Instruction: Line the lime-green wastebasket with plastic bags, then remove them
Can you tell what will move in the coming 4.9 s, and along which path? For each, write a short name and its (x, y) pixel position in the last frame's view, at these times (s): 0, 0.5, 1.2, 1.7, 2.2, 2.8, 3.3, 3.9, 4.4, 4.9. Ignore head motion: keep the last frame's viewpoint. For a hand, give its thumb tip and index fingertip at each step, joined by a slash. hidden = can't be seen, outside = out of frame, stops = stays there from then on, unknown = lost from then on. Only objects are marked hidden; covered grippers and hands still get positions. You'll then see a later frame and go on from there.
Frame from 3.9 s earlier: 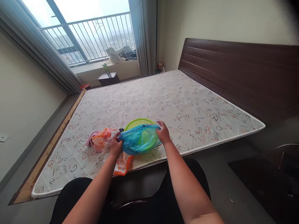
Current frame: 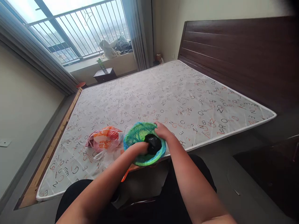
lime-green wastebasket: (144, 143) (145, 145) (135, 140) (120, 132) (100, 139) stops
blue drawstring plastic bag: (143, 142) (141, 146) (139, 140) (138, 133) (132, 136) (131, 135) (130, 136) (129, 137) (129, 134) (131, 133)
crumpled black plastic bag: hidden (149, 147) (136, 140) stops
right hand: (155, 129)/(152, 124) (151, 130)/(147, 126) (152, 129)/(149, 124) (153, 120)/(152, 123) (146, 127)/(147, 124) (147, 124)/(149, 121) (145, 121)/(141, 122) (142, 122)/(142, 120) (147, 117)/(148, 117) (153, 115)/(154, 114)

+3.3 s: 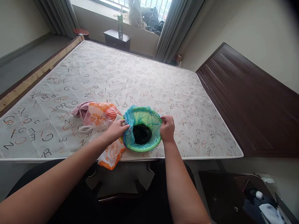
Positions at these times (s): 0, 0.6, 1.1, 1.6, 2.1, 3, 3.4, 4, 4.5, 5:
blue drawstring plastic bag: (142, 128) (141, 129) (143, 125) (147, 126) (142, 121) (145, 125) (145, 125) (144, 125) (144, 127) (148, 129)
left hand: (132, 126)/(130, 121) (139, 134)/(138, 122) (132, 124)/(129, 111) (133, 130)/(137, 123) (119, 113)/(119, 111) (121, 117)/(119, 116) (122, 116)/(121, 114) (122, 116)/(122, 112) (126, 119)/(126, 116) (128, 129)/(127, 129)
right hand: (165, 120)/(160, 119) (160, 120)/(160, 117) (169, 117)/(168, 117) (176, 118)/(175, 117) (169, 115)/(170, 116) (173, 118)/(177, 112) (171, 117)/(174, 114) (168, 118)/(170, 115) (164, 128)/(165, 122) (174, 121)/(174, 123)

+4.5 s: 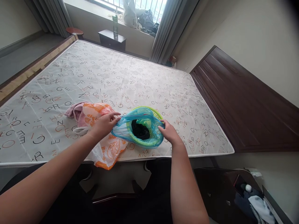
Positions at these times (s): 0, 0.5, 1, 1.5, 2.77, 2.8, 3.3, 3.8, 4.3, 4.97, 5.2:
blue drawstring plastic bag: (139, 127) (143, 128) (145, 125) (143, 124) (142, 123) (142, 123) (141, 123) (141, 123) (142, 122) (142, 128) (139, 129)
left hand: (121, 119)/(121, 116) (123, 129)/(122, 129) (120, 121)/(119, 120) (116, 112)/(114, 112) (113, 110)/(112, 108) (114, 110)/(112, 109) (116, 113)/(114, 112) (116, 112)/(114, 111) (116, 112)/(114, 111) (121, 117)/(120, 116) (129, 122)/(128, 121)
right hand: (159, 127)/(160, 121) (168, 120)/(169, 122) (171, 122)/(172, 123) (173, 120)/(176, 120) (174, 120)/(171, 124) (174, 120)/(172, 123) (171, 121)/(169, 118) (170, 121)/(168, 117) (168, 124)/(170, 113) (170, 121)/(167, 124) (139, 134)/(136, 122)

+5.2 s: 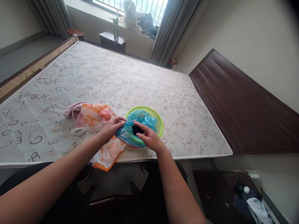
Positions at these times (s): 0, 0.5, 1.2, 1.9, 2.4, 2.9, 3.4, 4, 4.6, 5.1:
blue drawstring plastic bag: (137, 130) (138, 131) (139, 126) (139, 126) (138, 127) (139, 126) (135, 123) (133, 123) (128, 122) (127, 125)
left hand: (127, 123)/(126, 122) (132, 136)/(132, 132) (131, 132)/(131, 133) (127, 130)/(124, 132) (129, 129)/(129, 127) (122, 123)/(118, 119) (105, 107)/(115, 110) (105, 108)/(112, 104) (128, 132)/(124, 111) (134, 143)/(138, 140)
right hand: (137, 135)/(134, 123) (135, 131)/(134, 133) (130, 132)/(127, 128) (141, 125)/(139, 124) (135, 129)/(133, 130) (140, 126)/(137, 126) (143, 125)/(140, 125) (141, 126)/(138, 126) (138, 134)/(134, 135) (136, 143)/(134, 146)

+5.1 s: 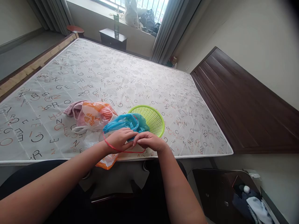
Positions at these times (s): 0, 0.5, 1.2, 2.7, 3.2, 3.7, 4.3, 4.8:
blue drawstring plastic bag: (128, 124) (128, 123) (137, 120) (139, 122) (141, 124) (141, 124) (138, 122) (138, 121)
left hand: (135, 142)/(139, 139) (131, 129)/(132, 129) (110, 114)/(114, 108) (113, 114)/(115, 114) unknown
right hand: (137, 142)/(135, 145) (148, 126)/(148, 126) (165, 118)/(166, 119) (158, 123)/(157, 119) (159, 122)/(157, 114) (157, 123)/(155, 115) (158, 126)/(152, 128) (161, 117)/(158, 118)

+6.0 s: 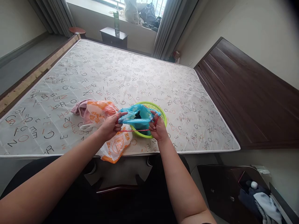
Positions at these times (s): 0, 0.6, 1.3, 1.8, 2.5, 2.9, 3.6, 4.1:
left hand: (123, 113)/(127, 113) (130, 119)/(134, 122) (130, 119)/(133, 121) (129, 119)/(132, 122) (129, 117)/(130, 118) (117, 109)/(124, 113) (133, 123)/(135, 127) (136, 127)/(135, 131)
right hand: (156, 112)/(151, 112) (149, 116)/(145, 115) (150, 115)/(145, 117) (148, 116)/(143, 118) (144, 119)/(140, 120) (153, 114)/(147, 114) (136, 126)/(134, 122) (131, 132)/(132, 128)

